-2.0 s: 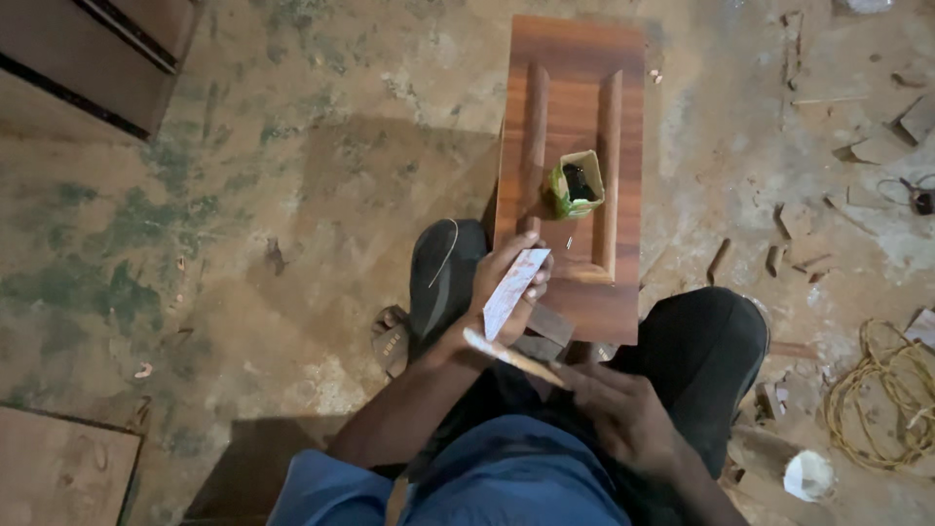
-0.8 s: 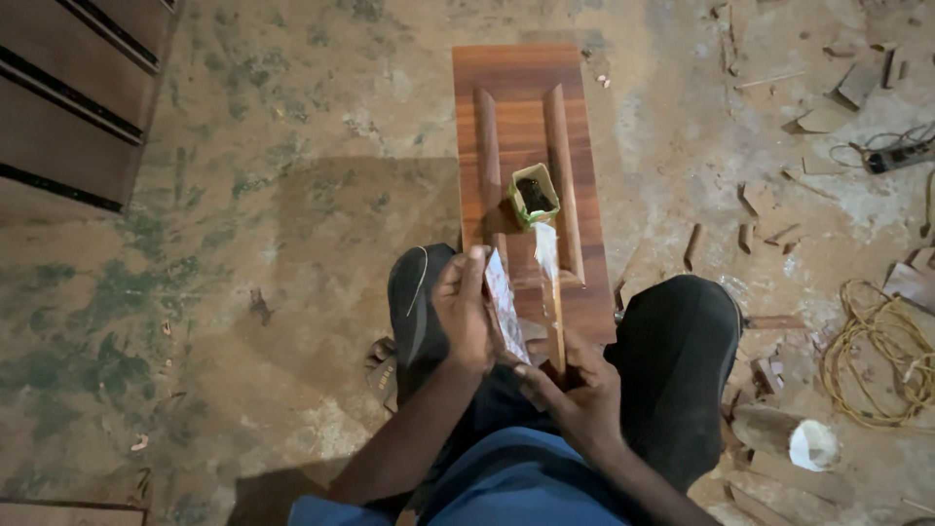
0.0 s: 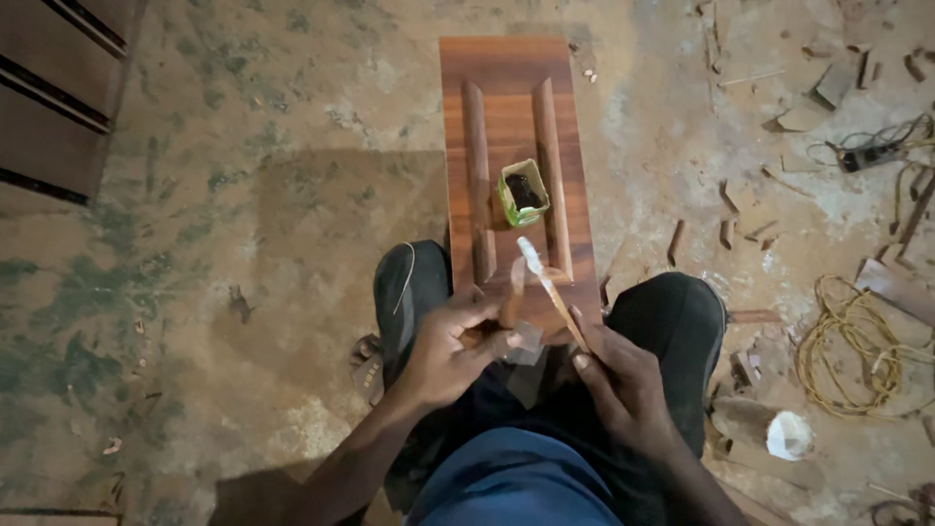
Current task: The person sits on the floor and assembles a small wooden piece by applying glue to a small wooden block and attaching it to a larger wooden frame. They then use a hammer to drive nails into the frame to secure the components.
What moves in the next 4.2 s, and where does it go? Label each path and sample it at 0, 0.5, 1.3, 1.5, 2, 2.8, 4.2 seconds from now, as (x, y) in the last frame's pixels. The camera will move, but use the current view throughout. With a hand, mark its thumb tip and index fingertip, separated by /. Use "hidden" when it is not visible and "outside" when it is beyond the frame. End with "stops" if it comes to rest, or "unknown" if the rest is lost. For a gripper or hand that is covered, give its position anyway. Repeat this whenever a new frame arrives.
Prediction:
short mitered wooden molding strip: (513, 294) (507, 299) (514, 296) (516, 299) (511, 301) (478, 272) (458, 272)
flat wooden glue stick: (557, 300) (574, 306) (580, 301) (585, 283) (592, 264) (580, 301) (562, 292)
left hand: (516, 339)/(517, 308) (504, 334)/(498, 288) (510, 339)/(511, 301) (511, 342)/(511, 308) (506, 341)/(505, 311) (490, 291)/(485, 269) (459, 287)/(447, 265)
right hand: (582, 357)/(569, 336) (614, 358)/(604, 320) (615, 347)/(610, 314) (620, 333)/(617, 307) (620, 332)/(619, 302) (589, 366)/(561, 353) (564, 350)/(574, 316)

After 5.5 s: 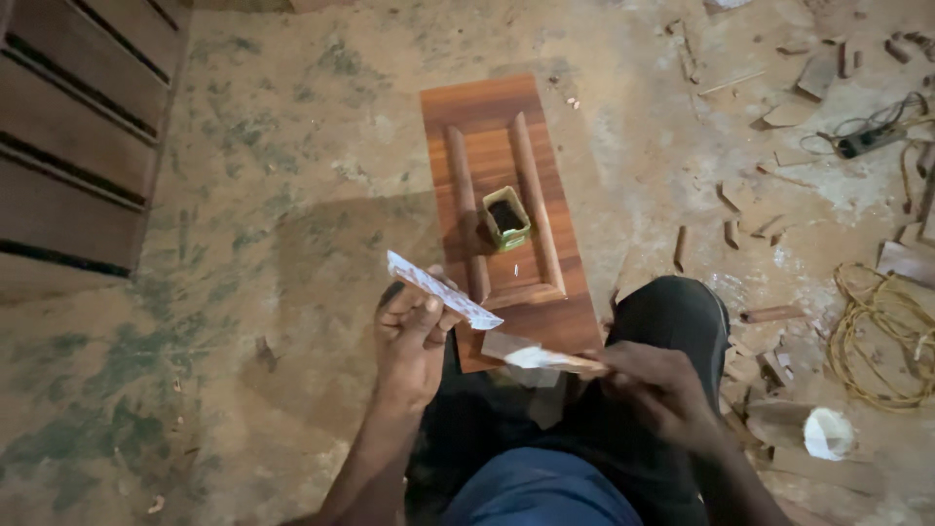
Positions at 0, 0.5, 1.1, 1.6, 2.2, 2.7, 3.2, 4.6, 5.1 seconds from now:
short mitered wooden molding strip: (443, 292) (429, 292) (410, 254) (466, 167) (475, 184) stops
flat wooden glue stick: (570, 364) (899, 481) outside (818, 467) hidden hidden hidden hidden hidden
left hand: (435, 304)/(440, 276) (476, 313)/(473, 299) (426, 278)/(407, 255) (460, 185)/(468, 167) (463, 195)/(476, 179) (473, 198)/(475, 187) (440, 192)/(450, 178) (428, 202)/(433, 182) (440, 209)/(447, 189)
right hand: (626, 375)/(606, 367) (887, 507)/(892, 497) (790, 459)/(806, 455) (590, 194)/(587, 178) (504, 177)/(500, 170) (506, 181)/(504, 176) (508, 186)/(508, 181) (522, 189)/(504, 182) (517, 203)/(505, 189)

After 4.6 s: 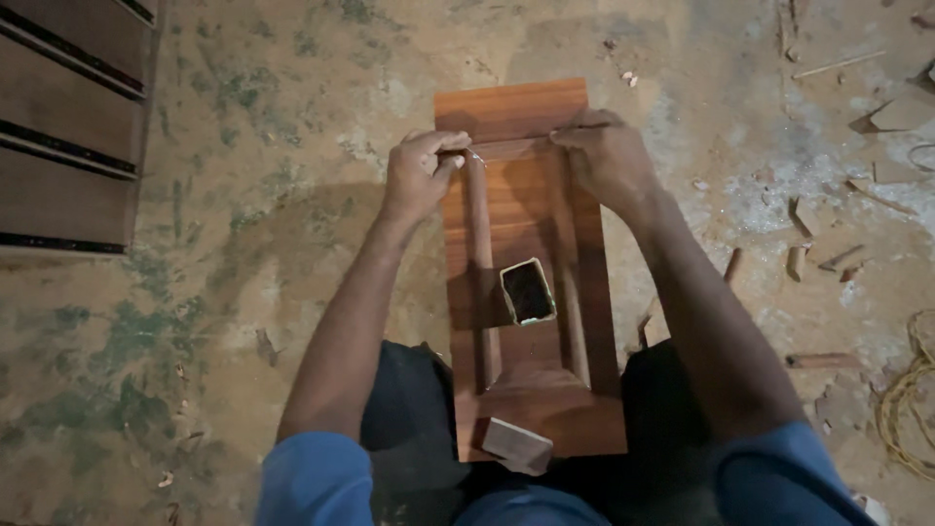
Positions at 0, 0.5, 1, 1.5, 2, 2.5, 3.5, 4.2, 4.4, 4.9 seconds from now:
short mitered wooden molding strip: (511, 149) (521, 148) (518, 147) (523, 151) (516, 159) (503, 158) (505, 157) (498, 137) (494, 137) (501, 143)
left hand: (458, 159)/(464, 135) (472, 173)/(481, 147) (486, 191)/(495, 157) (480, 163)/(443, 110) (452, 144)/(432, 114) (442, 146)/(434, 113) (468, 161)/(462, 117) (475, 159)/(457, 119) (474, 162)/(459, 121) (474, 163)/(467, 132)
right hand: (577, 146)/(554, 136) (568, 164)/(555, 145) (567, 160)/(554, 142) (567, 156)/(556, 143) (526, 199)/(508, 177) (516, 203)/(491, 173) (560, 154)/(547, 126) (576, 155)/(556, 126) (570, 152)/(552, 132) (566, 161)/(552, 150)

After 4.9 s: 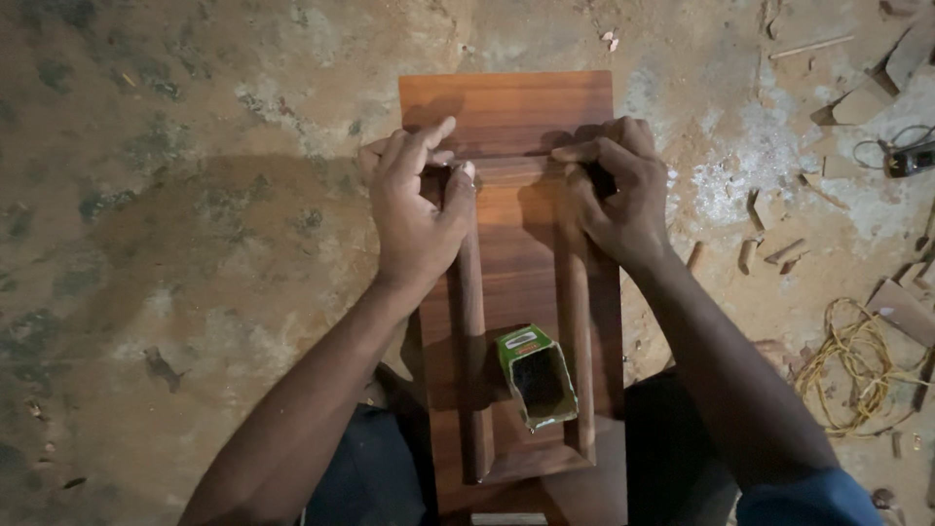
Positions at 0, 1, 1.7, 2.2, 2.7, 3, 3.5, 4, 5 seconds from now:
short mitered wooden molding strip: (517, 169) (514, 175) (529, 179) (536, 156) (536, 156) (536, 156) (536, 156) (536, 156) hidden
wooden-handled hammer: hidden hidden hidden hidden hidden hidden hidden (605, 403) (892, 477)
left hand: (461, 171)/(453, 127) (461, 178)/(464, 150) (459, 163)/(463, 144) (482, 234)/(490, 196) (508, 416)/(481, 412) (546, 448)/(552, 443) (555, 420)/(552, 400) (543, 423)/(565, 394) (555, 488)/(564, 479)
right hand: (580, 172)/(565, 156) (585, 177)/(568, 162) (595, 168)/(579, 162) (612, 293)/(598, 273) (773, 424)/(756, 435) (644, 412)/(647, 408) (611, 432)/(614, 432) (613, 444)/(612, 433) outside

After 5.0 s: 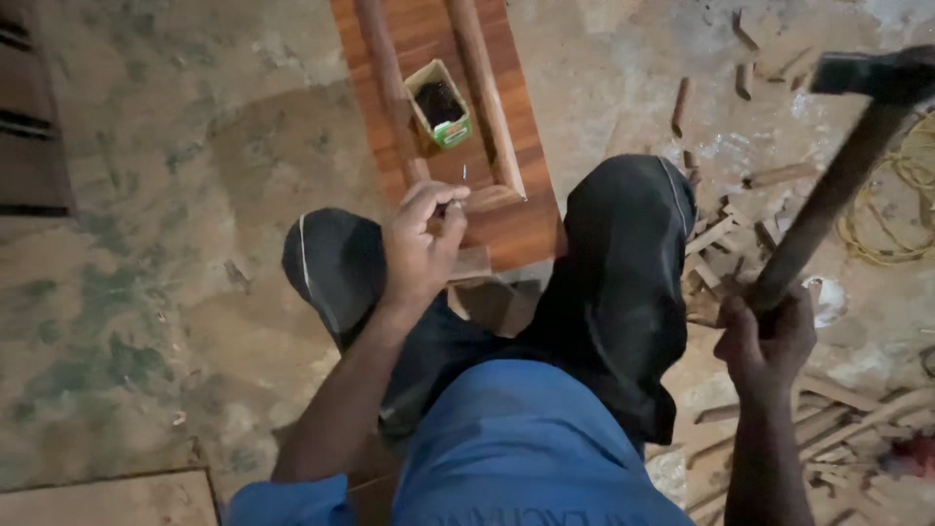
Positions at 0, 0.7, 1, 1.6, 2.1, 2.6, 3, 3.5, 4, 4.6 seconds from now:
wooden-handled hammer: (833, 190) (600, 265) (608, 261) (592, 259) (583, 257) (579, 255) (592, 263) (611, 254) (635, 287) (659, 304)
left hand: (457, 204)/(460, 191) (480, 197)/(483, 181) (483, 194)/(480, 176) (487, 200)/(481, 180) (484, 204)/(481, 173) (483, 204)/(479, 175) (485, 199)/(476, 178) (474, 204)/(473, 168) (475, 208)/(457, 182) (477, 210)/(463, 195)
right hand: (739, 302)/(745, 299) (627, 338)/(649, 341) (635, 336)/(650, 338) (637, 332)/(644, 300) (637, 336)/(636, 289) (640, 341)/(631, 294) (640, 340)/(633, 294) (644, 340)/(653, 292) (646, 337)/(654, 305) (656, 333)/(654, 316)

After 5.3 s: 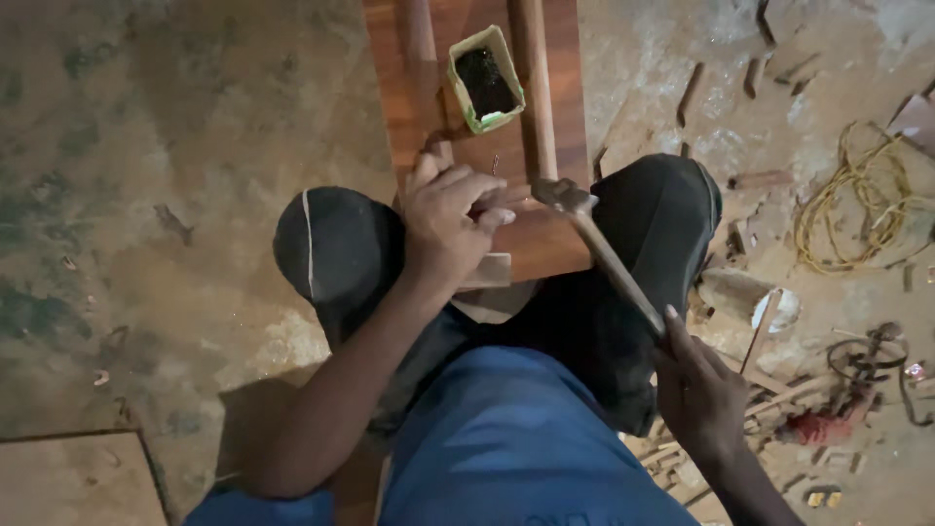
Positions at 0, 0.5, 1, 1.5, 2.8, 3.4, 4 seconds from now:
wooden-handled hammer: (614, 269) (605, 268) (697, 346) (600, 276) (628, 276) (654, 261) (678, 280)
left hand: (507, 215)/(495, 196) (506, 216)/(489, 182) (507, 218)/(487, 186) (510, 214)/(488, 182) (491, 193)/(476, 173) (502, 169)/(482, 171) (477, 164)/(470, 147)
right hand: (665, 356)/(672, 311) (657, 367)/(665, 325) (659, 374)/(663, 343) (653, 377)/(658, 340) (648, 367)/(666, 325) (651, 354)/(678, 314) (658, 354)/(689, 321)

